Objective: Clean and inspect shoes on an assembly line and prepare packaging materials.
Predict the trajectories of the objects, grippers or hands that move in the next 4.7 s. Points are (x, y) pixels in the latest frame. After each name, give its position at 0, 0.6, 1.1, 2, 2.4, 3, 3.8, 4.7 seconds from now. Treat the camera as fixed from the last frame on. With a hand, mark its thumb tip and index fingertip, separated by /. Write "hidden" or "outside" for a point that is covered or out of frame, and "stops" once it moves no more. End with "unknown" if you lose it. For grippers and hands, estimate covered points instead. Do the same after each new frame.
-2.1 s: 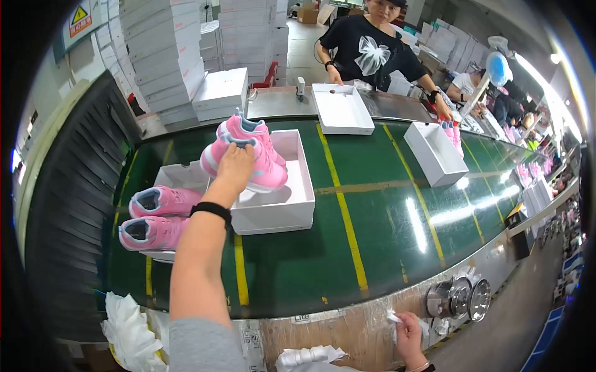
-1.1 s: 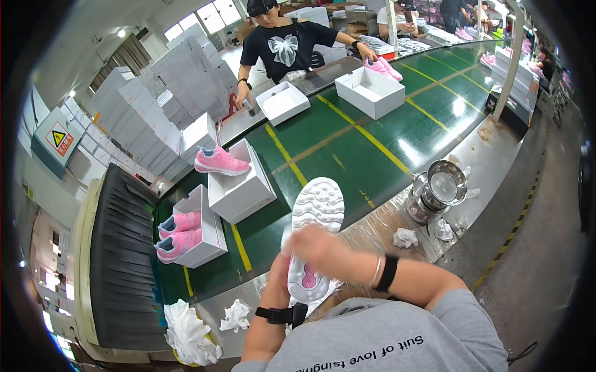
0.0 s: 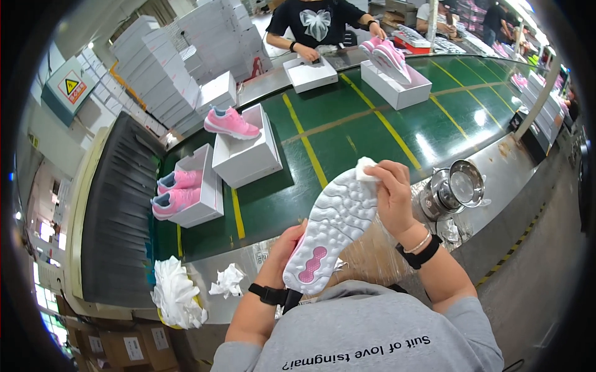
pink sneaker with white sole: (331, 228) (330, 201) (310, 199) (211, 139) (197, 162) stops
pink sneaker with white sole: (231, 124) (231, 124) (231, 124) (231, 124) (220, 131) (219, 138) (332, 200) (340, 230)
small white wiping cloth: (366, 169) (334, 149) (331, 242) (356, 216) (358, 217) (353, 215) (328, 190) (357, 167)
left hand: (309, 225)/(324, 228) (309, 190)/(329, 192) (288, 197)/(306, 197) (207, 144)/(195, 130) (206, 135)/(205, 133) (210, 136)/(209, 135) (306, 186)/(332, 196) (319, 217)/(334, 225)
right hand: (377, 183)/(367, 172) (349, 160)/(337, 151) (345, 261)/(332, 256) (368, 223)/(360, 217) (369, 224)/(360, 218) (365, 220)/(356, 214) (343, 199)/(330, 194) (367, 173)/(359, 168)

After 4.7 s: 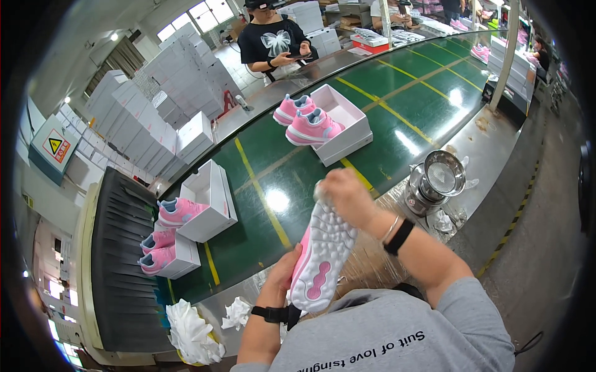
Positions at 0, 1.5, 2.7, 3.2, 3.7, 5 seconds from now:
pink sneaker with white sole: (324, 251) (333, 233) (317, 205) (265, 199) (170, 180) (177, 210)
pink sneaker with white sole: (314, 128) (314, 128) (314, 128) (314, 128) (314, 128) (313, 167)
small white wiping cloth: (320, 191) (345, 188) (375, 226) (364, 227) (366, 218) (388, 168)
left hand: (298, 244)/(316, 248) (312, 223)/(338, 224) (295, 201)/(318, 198) (246, 198)/(255, 201) (167, 182)/(167, 179) (292, 162)/(302, 162)
right hand: (331, 194)/(322, 190) (365, 196)/(350, 192) (392, 232)/(380, 228) (380, 230)/(368, 230) (380, 220)/(369, 219) (404, 178)/(394, 167)

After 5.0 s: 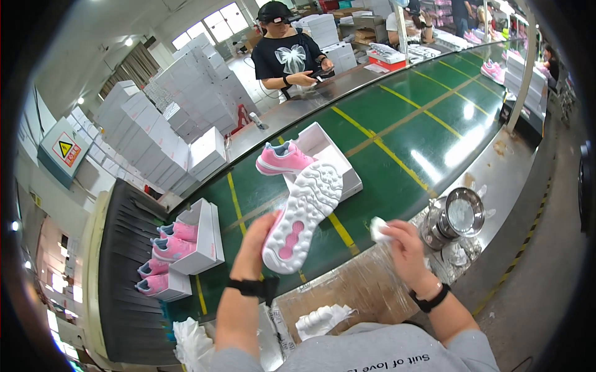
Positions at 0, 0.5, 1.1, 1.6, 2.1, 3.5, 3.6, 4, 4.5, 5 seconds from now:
pink sneaker with white sole: (303, 217) (327, 267) (330, 278) (334, 276) (344, 264) (355, 262) (358, 267) stops
small white wiping cloth: (379, 230) (314, 252) (322, 250) (348, 261) (348, 215) (325, 291) (338, 293) (341, 289) stops
left hand: (279, 214)/(290, 212) (308, 270)/(323, 271) (311, 278)/(323, 277) (314, 275)/(330, 271) (321, 263)/(335, 264) (330, 259)/(344, 262) (332, 259)/(347, 263) (338, 262)/(348, 266) stops
right hand: (396, 241)/(385, 231) (328, 266)/(316, 259) (331, 260)/(323, 254) (360, 272)/(348, 270) (364, 221)/(352, 216) (350, 301)/(334, 296) (358, 303)/(342, 298) stops

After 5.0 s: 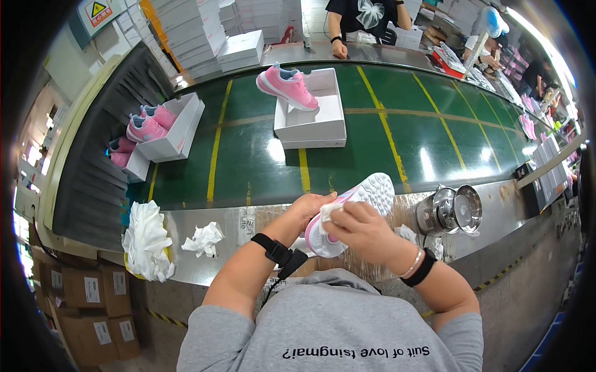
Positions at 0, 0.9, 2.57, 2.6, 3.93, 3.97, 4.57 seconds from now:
pink sneaker with white sole: (349, 213) (335, 208) (248, 120) stops
pink sneaker with white sole: (287, 88) (287, 88) (269, 93) (268, 94) (362, 194) (362, 194) (348, 212)
small white wiping cloth: (329, 212) (328, 188) (473, 191) (475, 195) (349, 187) (342, 196) (391, 150)
left hand: (334, 192)/(341, 205) (319, 190)/(328, 199) (246, 98)/(248, 86) (246, 100)/(246, 88) (326, 179)/(341, 193) (324, 179)/(338, 192) (319, 191)/(328, 202)
right hand: (343, 238)/(332, 226) (340, 208)/(329, 193) (470, 199)/(473, 188) (473, 205)/(478, 194) (383, 196)/(380, 180) (368, 207)/(361, 194) (388, 170)/(386, 156)

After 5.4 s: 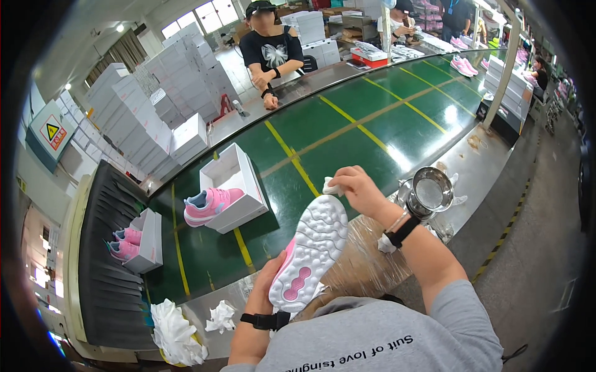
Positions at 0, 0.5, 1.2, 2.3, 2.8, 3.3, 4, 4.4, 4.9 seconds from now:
pink sneaker with white sole: (310, 254) (295, 225) (304, 216) (310, 241) (307, 248) (300, 247) (192, 180) (198, 202) (185, 200)
small white wiping cloth: (332, 186) (315, 246) (295, 276) (317, 187) (294, 227) (291, 259) (344, 241) (346, 246) (370, 219)
left hand: (284, 251)/(300, 251) (275, 230)/(294, 223) (278, 221)/(300, 218) (285, 244)/(302, 243) (286, 247)/(301, 245) (275, 248)/(289, 245) (181, 196)/(177, 195) (191, 206)/(190, 209) (246, 258)/(244, 255)
right hand: (343, 191)/(330, 187) (339, 247)/(321, 245) (319, 284)/(306, 283) (333, 206)/(318, 197) (308, 239)/(297, 231) (313, 264)/(294, 263) (354, 248)/(345, 243) (356, 252)/(346, 246) (382, 229)/(371, 220)

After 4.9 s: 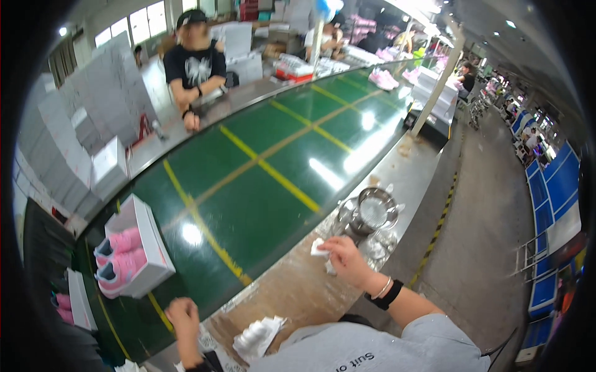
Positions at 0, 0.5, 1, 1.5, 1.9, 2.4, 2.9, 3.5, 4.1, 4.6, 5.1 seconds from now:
small white wiping cloth: (319, 247) (364, 207) (376, 216) stops
white cloth scrap: (190, 369) (190, 369) (190, 369) (190, 369) (190, 369) (187, 368) (190, 371) (201, 358) (203, 350) (206, 359) (208, 357)
left hand: (193, 306)/(190, 303) (240, 323)/(233, 319) (266, 370)/(260, 368) outside outside outside outside outside (208, 371)/(190, 365) (205, 361)/(200, 350) (200, 359)/(197, 354)
right hand: (334, 255)/(322, 248) (366, 215)/(358, 208) (321, 293)/(320, 291) (301, 324)/(301, 322) (283, 340)/(281, 336) (201, 363)/(190, 356) (190, 359)/(181, 352) (199, 346)/(202, 342) (209, 350)/(204, 343) (214, 360)/(201, 350) (210, 346)/(204, 339)

